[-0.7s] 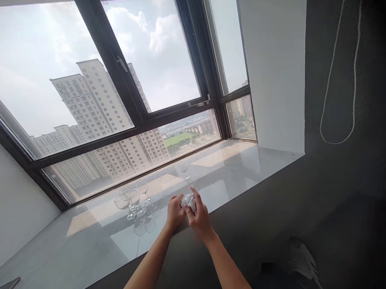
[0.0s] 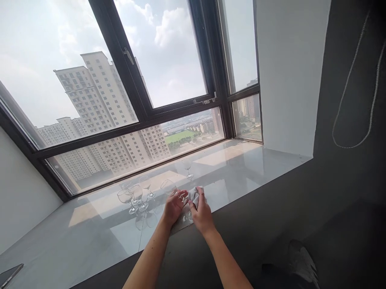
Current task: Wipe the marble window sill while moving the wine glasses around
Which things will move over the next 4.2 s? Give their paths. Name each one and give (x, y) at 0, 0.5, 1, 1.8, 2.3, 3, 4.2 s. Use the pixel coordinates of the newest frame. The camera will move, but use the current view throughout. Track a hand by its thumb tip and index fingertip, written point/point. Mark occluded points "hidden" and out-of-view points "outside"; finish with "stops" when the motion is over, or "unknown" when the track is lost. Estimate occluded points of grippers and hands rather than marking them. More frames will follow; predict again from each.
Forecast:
gray-white cloth: (194, 197) (205, 193) (221, 188) (217, 189) (221, 188) (208, 190) (199, 193)
clear wine glass: (177, 195) (178, 190) (182, 190) (192, 173) stops
clear wine glass: (138, 197) (138, 197) (138, 197) (138, 197) (138, 197) (137, 197) (183, 198)
left hand: (179, 192)/(180, 193) (185, 191)/(184, 194) (189, 194)/(188, 194) (197, 178)/(195, 180) (189, 182)/(188, 180) (145, 202)/(138, 204) (184, 199)/(185, 200)
right hand: (193, 200)/(197, 187) (202, 197)/(206, 182) (214, 194)/(223, 177) (215, 194)/(221, 179) (221, 193)/(226, 180) (208, 194)/(216, 181) (204, 199)/(199, 182)

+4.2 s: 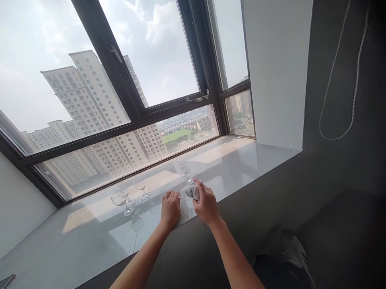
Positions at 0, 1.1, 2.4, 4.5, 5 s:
gray-white cloth: (192, 191) (195, 195) (193, 192) (179, 214) (181, 206)
right hand: (197, 197)/(192, 180) (199, 197)/(194, 181) (197, 194)/(200, 178) (183, 224)/(184, 187) (185, 219)/(187, 179)

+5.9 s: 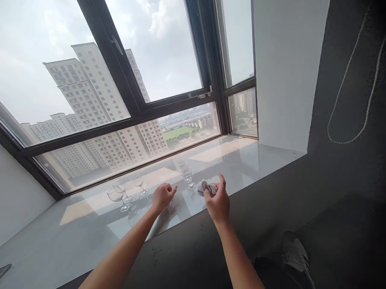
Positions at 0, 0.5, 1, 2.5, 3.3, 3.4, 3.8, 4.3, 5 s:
gray-white cloth: (206, 189) (202, 195) (201, 195) (183, 197) (187, 195) (187, 196) (188, 193) (178, 196) (173, 205)
clear wine glass: (118, 197) (118, 197) (122, 196) (168, 200) (170, 200) (170, 200) (169, 199) (166, 203) (157, 202)
left hand: (175, 186)/(171, 193) (125, 205)/(117, 208) (131, 196)/(130, 198) (170, 200)/(172, 199) (171, 199)/(173, 198) (171, 199)/(172, 198) (171, 200)/(172, 197) (171, 205)/(170, 206) (161, 194)/(162, 196)
right hand: (207, 188)/(219, 174) (202, 195)/(207, 180) (200, 194)/(206, 179) (190, 198)/(186, 181) (187, 196)/(192, 184) (187, 197)/(191, 183) (187, 196)/(192, 181) (182, 199)/(181, 183) (176, 207)/(178, 190)

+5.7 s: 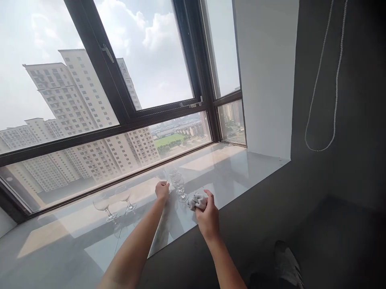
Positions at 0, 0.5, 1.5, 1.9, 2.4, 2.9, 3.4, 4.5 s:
gray-white cloth: (198, 201) (194, 204) (194, 205) (196, 204) (188, 206) (188, 206) (189, 204) (191, 205)
clear wine glass: (126, 199) (127, 200) (165, 207) (170, 207) (168, 208) (147, 198) (164, 194) (167, 191)
left hand: (170, 183)/(168, 182) (142, 195)/(135, 197) (166, 208)/(169, 203) (170, 209)/(175, 205) (170, 208)/(174, 207) (158, 199)/(162, 200) (170, 196)/(166, 206) unknown
right hand: (198, 205)/(203, 191) (194, 207)/(201, 193) (192, 207)/(199, 195) (193, 206)/(205, 193) (186, 210)/(193, 194) (186, 207)/(197, 195) stops

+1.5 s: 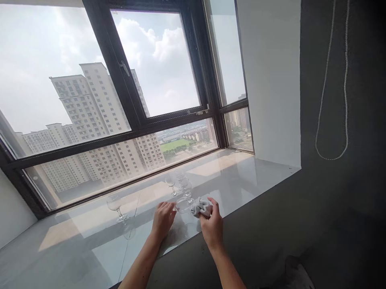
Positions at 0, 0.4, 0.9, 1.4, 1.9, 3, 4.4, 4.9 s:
gray-white cloth: (201, 209) (204, 207) (196, 209) (195, 209) (197, 207) (198, 209) (202, 208) (174, 196)
clear wine glass: (173, 209) (178, 209) (176, 211) (158, 199) (173, 197) stops
clear wine glass: (115, 207) (115, 207) (115, 207) (115, 207) (115, 207) hidden (174, 210) (170, 208)
left hand: (173, 211)/(177, 206) (178, 211)/(182, 208) (177, 211)/(182, 210) (167, 201)/(170, 203) (177, 199)/(174, 209) unknown
right hand: (199, 211)/(206, 199) (201, 209)/(212, 198) (194, 213)/(200, 198) (194, 210)/(204, 199) (195, 209)/(204, 198) (196, 211)/(204, 199) (200, 211)/(211, 200) (180, 202)/(180, 184)

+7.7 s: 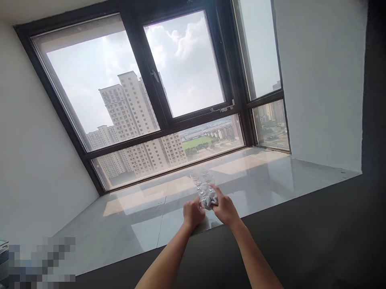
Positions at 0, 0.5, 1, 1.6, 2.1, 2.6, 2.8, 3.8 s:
gray-white cloth: (209, 198) (209, 199) (209, 198) (209, 196) (219, 192) (221, 192) (222, 192) (226, 196)
clear wine glass: (200, 204) (201, 203) (201, 203) (199, 201) (194, 195) (191, 192) stops
left hand: (200, 207)/(201, 206) (199, 205)/(200, 205) (200, 206)/(201, 205) (199, 205)/(199, 204) (196, 199)/(196, 199) (197, 196)/(195, 197) (198, 197)/(197, 196) (199, 198)/(198, 195)
right hand: (214, 205)/(210, 185) (215, 205)/(210, 186) (215, 204)/(211, 186) (213, 202)/(212, 186) (218, 195)/(222, 183) (219, 194)/(224, 184) (221, 194)/(226, 184) (226, 198)/(230, 188)

